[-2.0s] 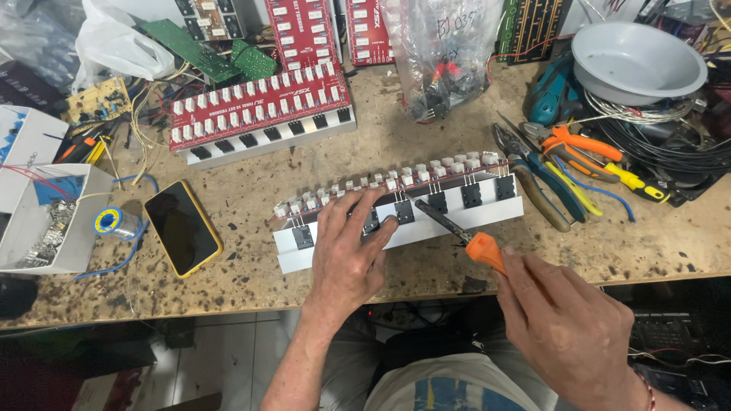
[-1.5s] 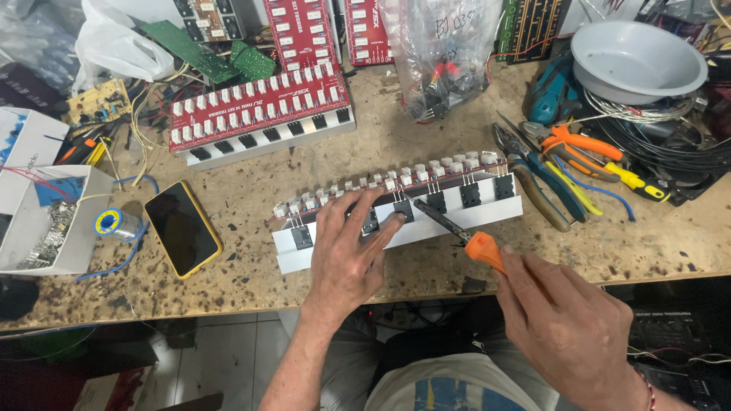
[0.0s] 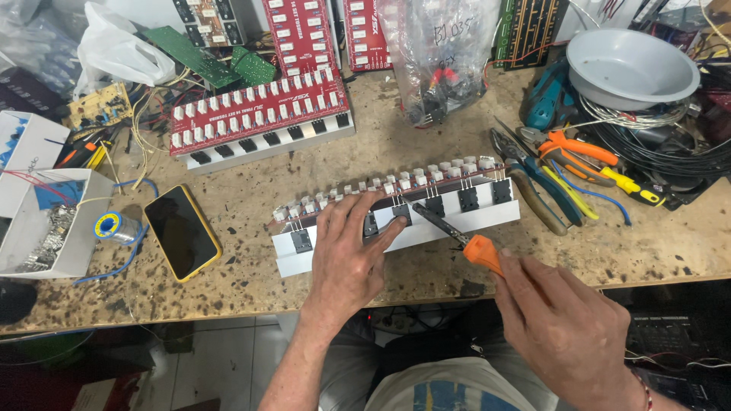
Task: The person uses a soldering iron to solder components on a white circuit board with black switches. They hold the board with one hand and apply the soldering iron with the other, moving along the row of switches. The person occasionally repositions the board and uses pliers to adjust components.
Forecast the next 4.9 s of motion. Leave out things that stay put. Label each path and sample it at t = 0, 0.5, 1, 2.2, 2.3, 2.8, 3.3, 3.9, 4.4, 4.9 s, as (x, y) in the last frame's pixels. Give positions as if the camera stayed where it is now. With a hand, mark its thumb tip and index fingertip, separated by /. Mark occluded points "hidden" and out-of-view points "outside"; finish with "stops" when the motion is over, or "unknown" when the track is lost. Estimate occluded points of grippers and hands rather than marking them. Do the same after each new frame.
orange-handled soldering iron: (480, 251) (478, 252) (484, 256) (602, 238) (606, 238) (633, 238) (552, 184) (520, 199) stops
circuit board with white heatsink and black transistors: (397, 217) (396, 216) (395, 216) (404, 218) (405, 217) (406, 218) (403, 221) (402, 218) (395, 200) (394, 207)
left hand: (367, 247)/(401, 218) (366, 249)/(400, 219) (368, 243)/(399, 220) (373, 247)/(406, 215) (380, 245)/(410, 219) (379, 243)/(409, 217) (376, 248)/(408, 220) (377, 246)/(405, 217) (388, 217)/(400, 202) (376, 225)/(400, 203)
right hand: (500, 268)/(501, 254) (496, 274)/(502, 261) (501, 281)/(510, 269) (611, 260)/(633, 249) (614, 260)/(638, 249) (638, 259)/(654, 251) (576, 211)/(571, 189) (519, 178)/(564, 174) unknown

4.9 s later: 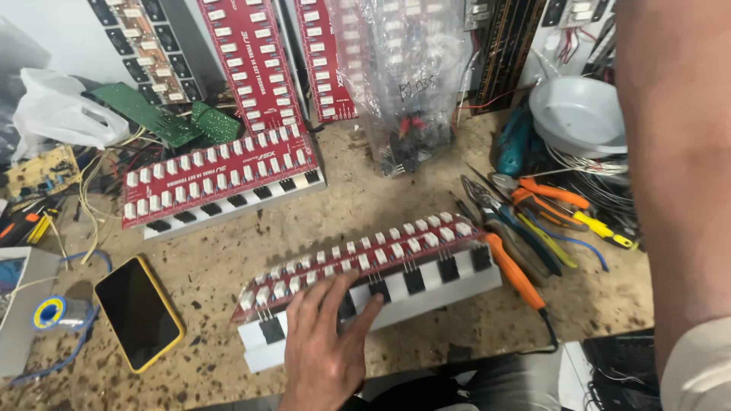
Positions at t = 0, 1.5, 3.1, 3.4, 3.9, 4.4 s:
orange-handled soldering iron: (498, 249) (498, 249) (498, 249) (498, 249) (495, 246) (548, 270)
circuit board with white heatsink and black transistors: (370, 293) (381, 298) stops
long green circuit board: hidden (267, 137) (497, 107) stops
left hand: (353, 312)/(376, 290) (355, 321)/(379, 303) (352, 327)/(381, 306) (352, 332)/(376, 302) (364, 329)/(380, 298) (379, 331)/(401, 302)
right hand: (461, 29)/outside (324, 152)/(337, 149) (583, 74)/(608, 96) (534, 282)/(543, 269) (506, 274)/(511, 253) (553, 294)/(559, 291)

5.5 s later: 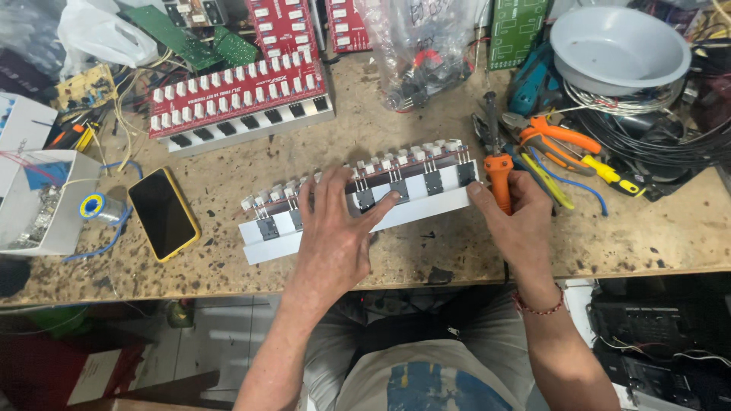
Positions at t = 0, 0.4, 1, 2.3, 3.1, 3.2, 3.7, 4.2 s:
orange-handled soldering iron: (498, 168) (497, 166) (520, 166) (472, 154) (474, 193) (461, 210) (425, 222) (426, 231)
circuit board with white heatsink and black transistors: (361, 202) (359, 203) (358, 199) (350, 185) (346, 202) (351, 200) (344, 203) (346, 206)
left hand: (363, 234)/(397, 199) (386, 222)/(399, 185) (393, 223)/(378, 171) (331, 230)/(345, 191) (316, 249)/(302, 198) (299, 248)/(315, 201) (292, 241)/(295, 198) (293, 245)/(298, 199)
right hand: (473, 186)/(491, 180) (470, 185)/(487, 178) (498, 189)/(525, 174) (444, 164)/(479, 184) (468, 216)/(485, 179) (468, 228)/(466, 200) (440, 236)/(432, 217) (442, 247)/(432, 224)

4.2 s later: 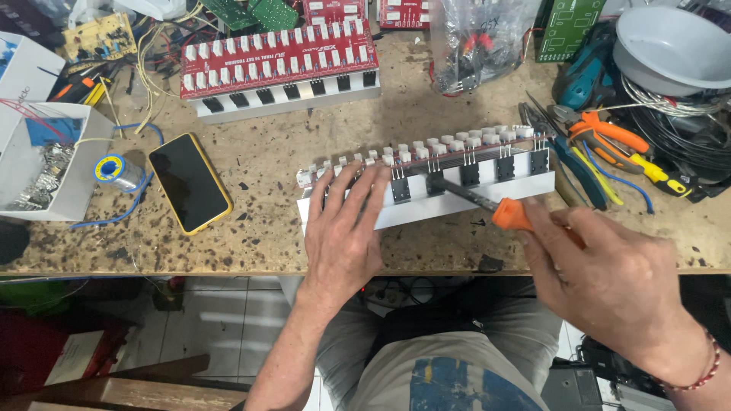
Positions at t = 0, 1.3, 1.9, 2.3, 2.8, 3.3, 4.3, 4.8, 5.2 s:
orange-handled soldering iron: (509, 215) (569, 110) (554, 108) (554, 107) (505, 186) (450, 220) (435, 229) stops
circuit board with white heatsink and black transistors: (427, 183) (417, 182) (421, 184) (422, 184) (416, 185) (407, 184) (406, 189) (416, 187) (420, 188)
left hand: (357, 222)/(383, 171) (384, 215)/(387, 159) (378, 232)/(353, 167) (356, 232)/(344, 174) (344, 223)/(331, 176) (348, 221)/(335, 172) (336, 220)/(363, 204) (342, 224)/(365, 204) (342, 226)/(367, 203)
right hand: (534, 230)/(527, 206) (524, 136)/(570, 120) (515, 135)/(563, 117) (514, 134)/(563, 143) (519, 201)/(514, 166) (464, 232)/(462, 208) (456, 238)/(449, 222) (466, 241)/(450, 227) (465, 243)/(451, 225)

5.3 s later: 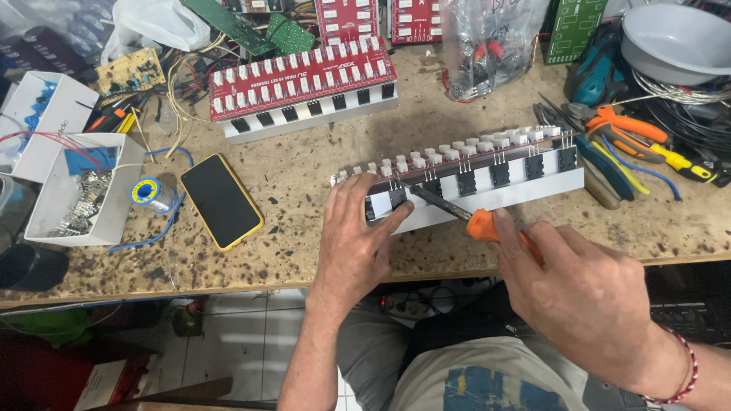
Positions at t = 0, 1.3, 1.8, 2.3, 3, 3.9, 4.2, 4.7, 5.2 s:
orange-handled soldering iron: (482, 225) (481, 223) (482, 223) (481, 223) (482, 224) (536, 217) (585, 215) (599, 223) (594, 210)
circuit board with white heatsink and black transistors: (458, 185) (458, 184) (458, 184) (458, 184) (458, 184) (460, 185) (469, 182) (476, 185) (478, 181)
left hand: (384, 229)/(408, 202) (384, 226)/(407, 205) (383, 228)/(409, 203) (388, 229)/(410, 203) (386, 230)/(410, 204) (392, 231)/(412, 203) (398, 227)/(417, 202) (395, 236)/(420, 207) (401, 228)/(421, 202)
right hand: (511, 238)/(498, 217) (519, 234)/(501, 217) (518, 235)/(501, 217) (519, 234)/(502, 217) (514, 238)/(503, 218) (558, 232)/(559, 207) (603, 229)/(609, 207) (613, 238)/(619, 220) (604, 227)/(615, 206)

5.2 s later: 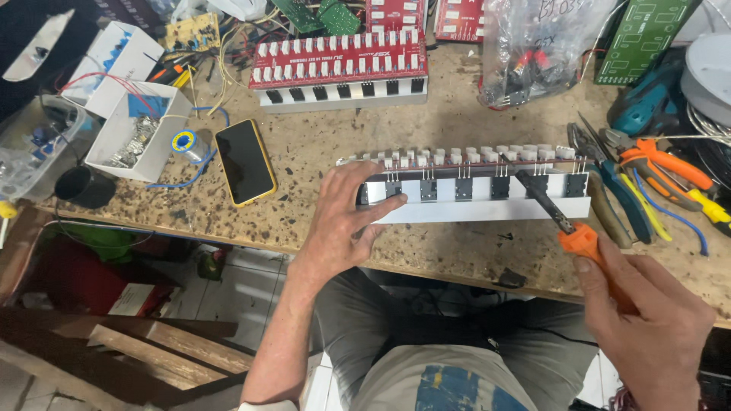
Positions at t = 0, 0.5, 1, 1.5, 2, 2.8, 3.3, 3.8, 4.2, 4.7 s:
orange-handled soldering iron: (579, 240) (581, 241) (555, 195) (554, 187) (526, 217) (507, 211) (504, 211) (499, 216) stops
circuit board with white heatsink and black transistors: (464, 187) (453, 186) (455, 185) (455, 185) (455, 180) stops
left hand: (383, 217)/(404, 197) (380, 219)/(378, 172) (377, 213)/(392, 175) (412, 221)/(422, 161) (417, 210)/(411, 154) (407, 209)/(428, 183) (404, 201)/(430, 184) stops
right hand: (585, 259)/(601, 240) (586, 265)/(605, 246) (549, 211)/(563, 206) (548, 204)/(562, 192) (544, 231)/(546, 211) (525, 226)/(526, 205) (522, 228)/(526, 204) (522, 236)/(523, 211) (526, 235)/(525, 213) (516, 240)/(523, 213)

